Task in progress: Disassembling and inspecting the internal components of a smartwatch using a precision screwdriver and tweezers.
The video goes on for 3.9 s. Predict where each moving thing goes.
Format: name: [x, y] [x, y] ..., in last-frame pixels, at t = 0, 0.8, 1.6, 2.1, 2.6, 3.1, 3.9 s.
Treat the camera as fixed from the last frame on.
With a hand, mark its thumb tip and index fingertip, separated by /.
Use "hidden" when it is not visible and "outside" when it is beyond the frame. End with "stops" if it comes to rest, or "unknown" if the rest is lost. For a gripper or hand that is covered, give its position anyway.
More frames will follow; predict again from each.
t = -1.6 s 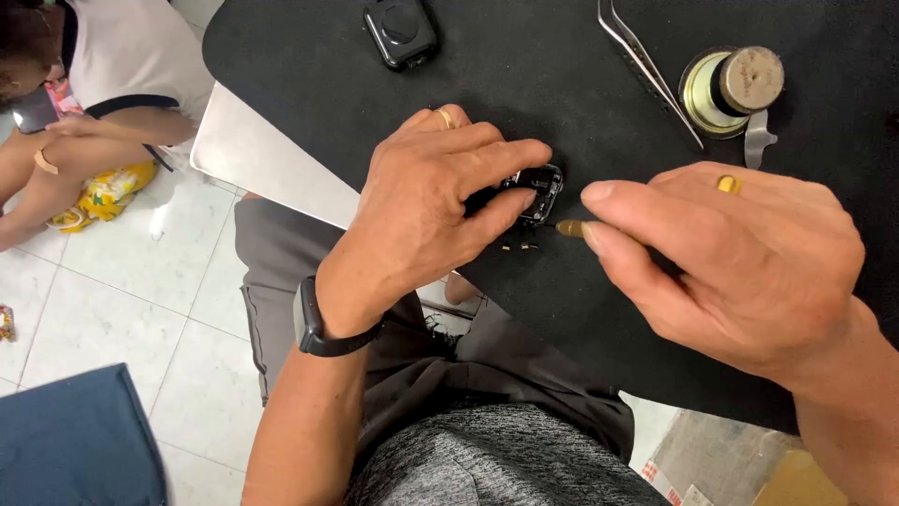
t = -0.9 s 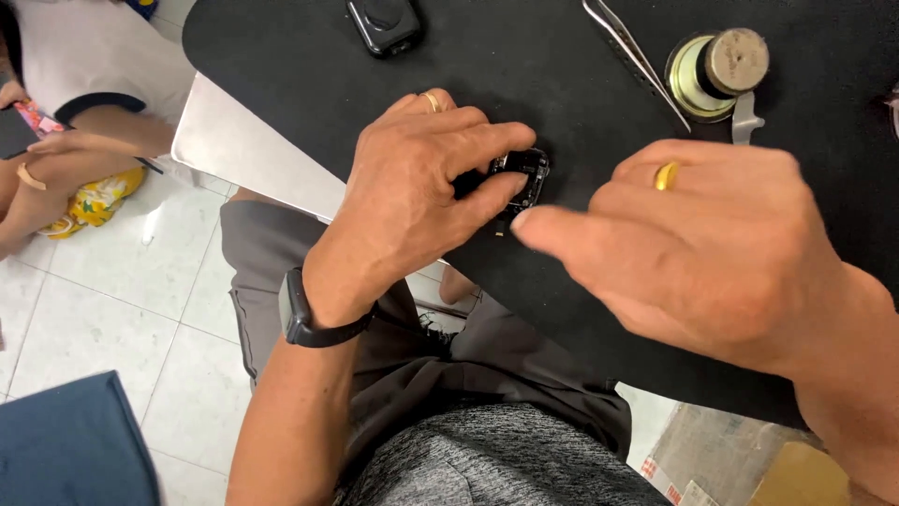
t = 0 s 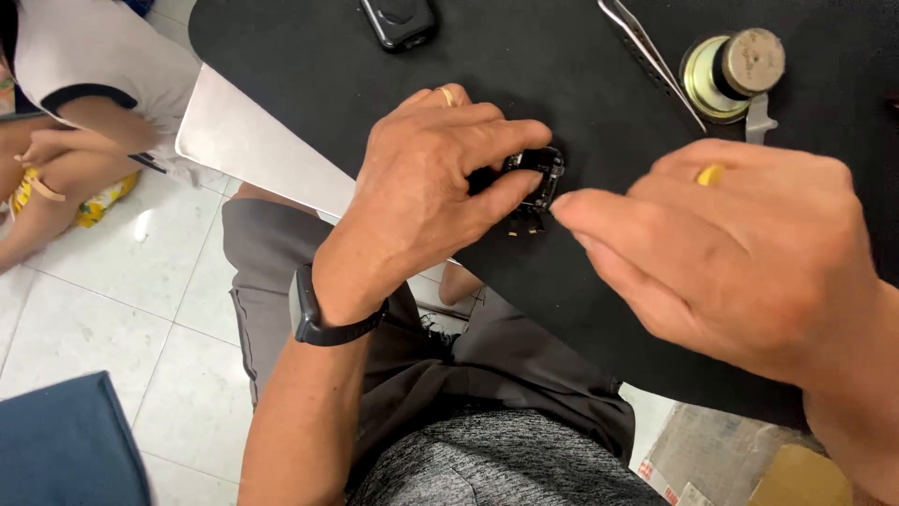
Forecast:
gold precision screwdriver: hidden [558, 214] hidden hidden hidden [617, 217] [574, 222]
left hand: [535, 165]/[543, 144] [532, 167]/[541, 148] [538, 172]/[546, 155] [539, 173]/[548, 153] [533, 168]/[543, 150] [532, 167]/[539, 152] [521, 177]/[538, 158]
right hand: [590, 201]/[580, 212] [581, 207]/[578, 194] [578, 232]/[566, 228] [570, 233]/[579, 211] [601, 228]/[576, 226] [585, 199]/[608, 201] [578, 211]/[601, 221]

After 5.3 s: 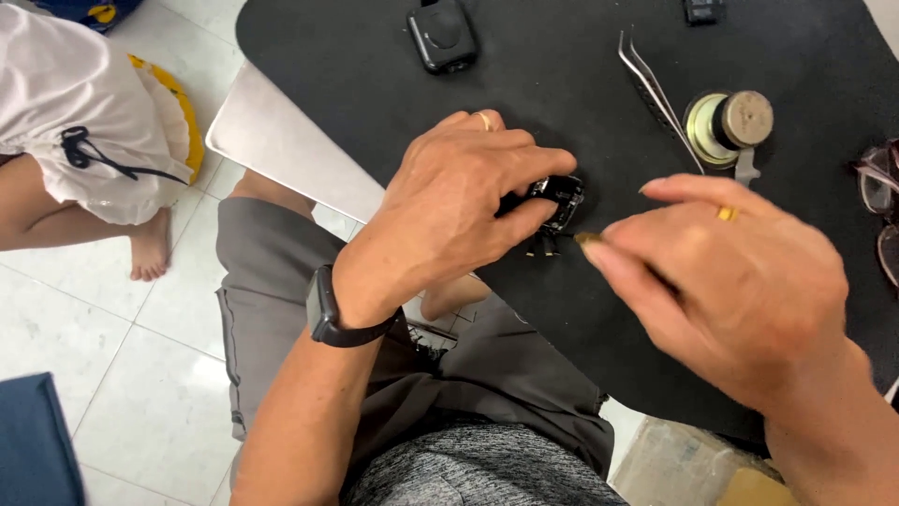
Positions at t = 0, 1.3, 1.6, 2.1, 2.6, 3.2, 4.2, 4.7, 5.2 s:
gold precision screwdriver: [593, 240] [655, 201] [641, 194] [685, 268] [676, 255] [702, 242] [704, 244] [697, 244] [699, 275]
open dark smartwatch body with flex cables: [555, 200] [500, 144] [510, 149] [510, 145] [560, 160] [571, 168] [572, 170] [569, 171] [534, 165]
left hand: [545, 197]/[564, 178] [497, 147]/[484, 79] [499, 146]/[507, 90] [520, 151]/[497, 83] [570, 154]/[553, 118] [576, 155]/[560, 134] [577, 155]/[562, 142] [576, 153]/[562, 135] [539, 120]/[531, 107]
right hand: [594, 236]/[616, 247] [651, 187]/[665, 167] [650, 194]/[659, 165] [610, 213]/[633, 191] [593, 200]/[625, 176] [638, 180]/[624, 178] [631, 181]/[614, 171] [630, 185]/[618, 176] [620, 233]/[638, 212]

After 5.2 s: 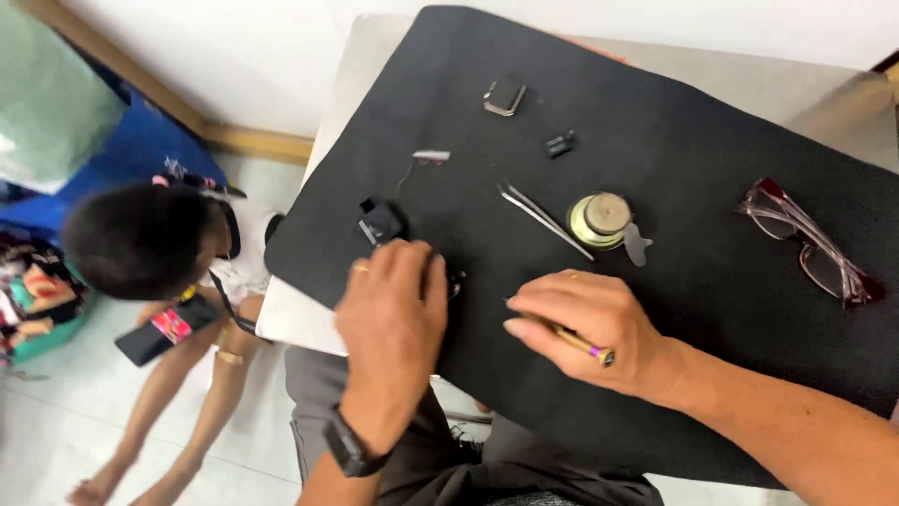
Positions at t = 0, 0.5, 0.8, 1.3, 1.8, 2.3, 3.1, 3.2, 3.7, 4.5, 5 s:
gold precision screwdriver: [573, 339] [578, 335] [610, 315] [621, 265] [615, 259] [624, 267] [601, 284] [596, 286] [607, 266] [634, 247] [623, 260]
open dark smartwatch body with flex cables: [451, 284] [430, 276] stops
rose gold smartwatch case: [504, 97] [511, 98] [485, 155] [525, 287] [533, 287] [532, 294] [529, 291] stops
gold-edged watch display panel: [506, 93] [507, 95] [479, 152] [479, 175] [479, 199] stops
small black watch battery: hidden hidden hidden [532, 289] [532, 289] [532, 289] [532, 289] [532, 289] [529, 291] [478, 245] [448, 217]
left hand: [434, 260]/[426, 254] [499, 105]/[491, 110] [479, 158]/[465, 166] [502, 278]/[531, 267] [535, 308]/[531, 261] [527, 312]/[525, 273] [524, 312]/[529, 266] [523, 312]/[530, 268] [522, 310]/[532, 274] [469, 199]/[479, 195] [525, 299]/[512, 259]
right hand: [508, 322]/[513, 305] [521, 313]/[528, 310] [542, 289]/[568, 309] [575, 270]/[617, 295] [584, 260]/[574, 269] [598, 233]/[577, 258] [592, 267]/[578, 263] [582, 272]/[571, 266] [593, 230]/[576, 258] [639, 195]/[607, 207] [595, 243]/[593, 232]

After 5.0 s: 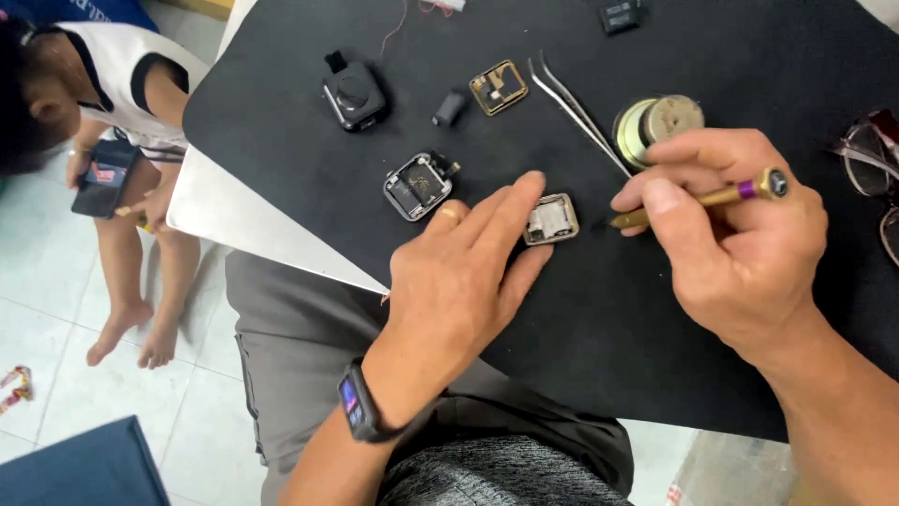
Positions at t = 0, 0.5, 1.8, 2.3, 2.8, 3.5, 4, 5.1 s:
gold precision screwdriver: [694, 202] [698, 198] [618, 224] [606, 230] [607, 227] [607, 252] [600, 250] [601, 212]
open dark smartwatch body with flex cables: [419, 187] [419, 187] [419, 187] [419, 187] [419, 187] [419, 187] [419, 187] [439, 208]
rose gold smartwatch case: [549, 219] [554, 215] [577, 227] [564, 227] [544, 223] [543, 239] [540, 239] [537, 214]
left hand: [538, 237]/[534, 181] [541, 239]/[528, 183] [584, 260]/[570, 240] [537, 233]/[552, 208] [510, 225]/[508, 221] [506, 233]/[500, 247] [506, 236]/[509, 225] [428, 224]/[428, 181]
right hand: [659, 172]/[657, 157] [670, 171]/[651, 140] [599, 226]/[589, 238] [562, 228]/[635, 260] [588, 229]/[571, 215] [575, 245]/[570, 233] [566, 244]/[570, 234] [608, 163]/[598, 186]

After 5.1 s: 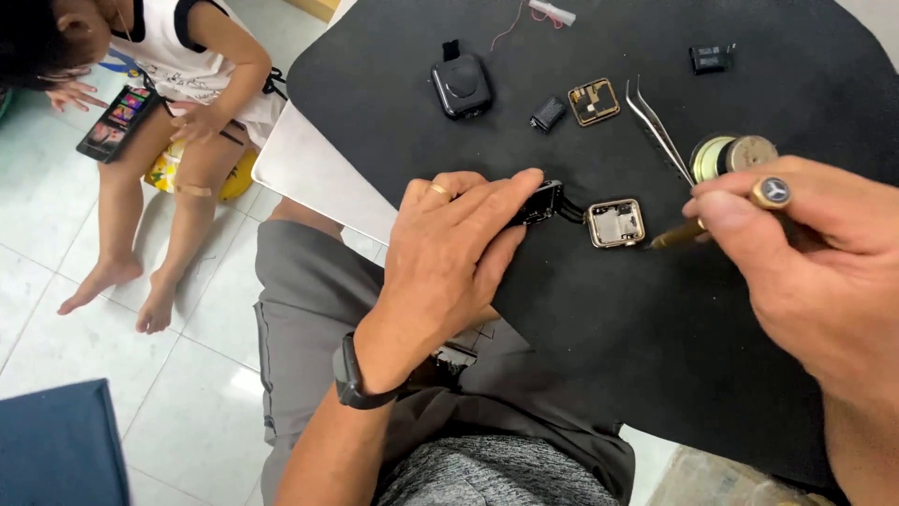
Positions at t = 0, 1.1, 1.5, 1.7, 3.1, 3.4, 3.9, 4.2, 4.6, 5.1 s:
gold precision screwdriver: [695, 228] [681, 228] [679, 232] [677, 237] [700, 254] [695, 252] [689, 253] [715, 282] [694, 275] [699, 282]
left hand: [512, 217]/[532, 175] [537, 234]/[520, 172] [529, 242]/[523, 180] [526, 240]/[525, 186] [528, 231]/[545, 182] [527, 231]/[537, 191] [532, 230]/[531, 186] [556, 219]/[542, 173] [573, 222]/[559, 227] [638, 259]/[598, 235]
right hand: [713, 184]/[695, 204] [644, 215]/[685, 175] [641, 220]/[679, 185] [635, 232]/[676, 194] [695, 204]/[687, 170] [691, 200]/[669, 173] [683, 206]/[663, 179] [692, 209]/[654, 200] [655, 225]/[649, 233] [653, 230]/[643, 236]

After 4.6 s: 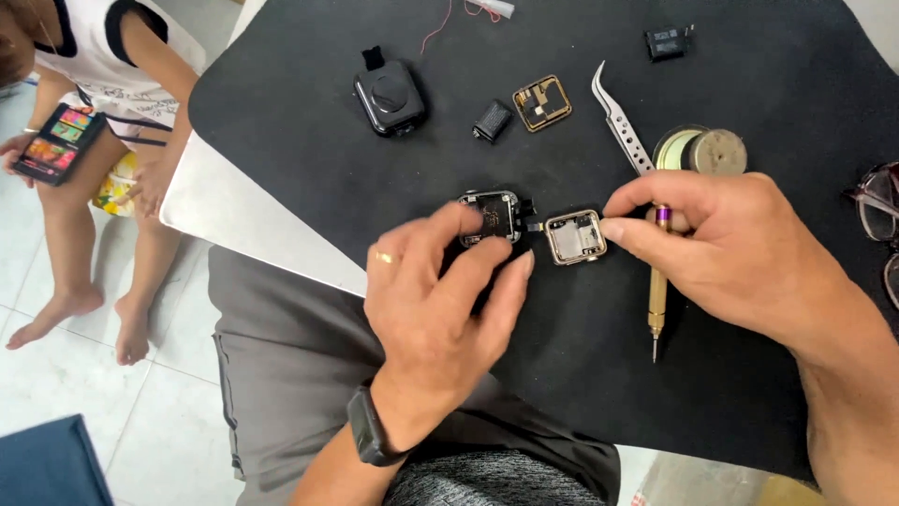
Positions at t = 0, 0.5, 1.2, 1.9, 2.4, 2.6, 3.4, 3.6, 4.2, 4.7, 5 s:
gold precision screwdriver: [659, 281] [665, 287] [669, 288] [670, 296] [668, 291] [667, 289] [658, 287] stops
rose gold smartwatch case: [575, 238] [584, 247] [586, 247] [584, 255] [590, 256] [590, 254] [582, 253] stops
left hand: [519, 242]/[503, 250] [591, 280]/[548, 254] [598, 281]/[545, 236] [599, 275]/[546, 254] [497, 246]/[479, 169] [494, 243]/[483, 164] [472, 241]/[477, 176] [476, 242]/[476, 173] [471, 249]/[469, 165] [462, 257]/[463, 170] [460, 258]/[465, 176]

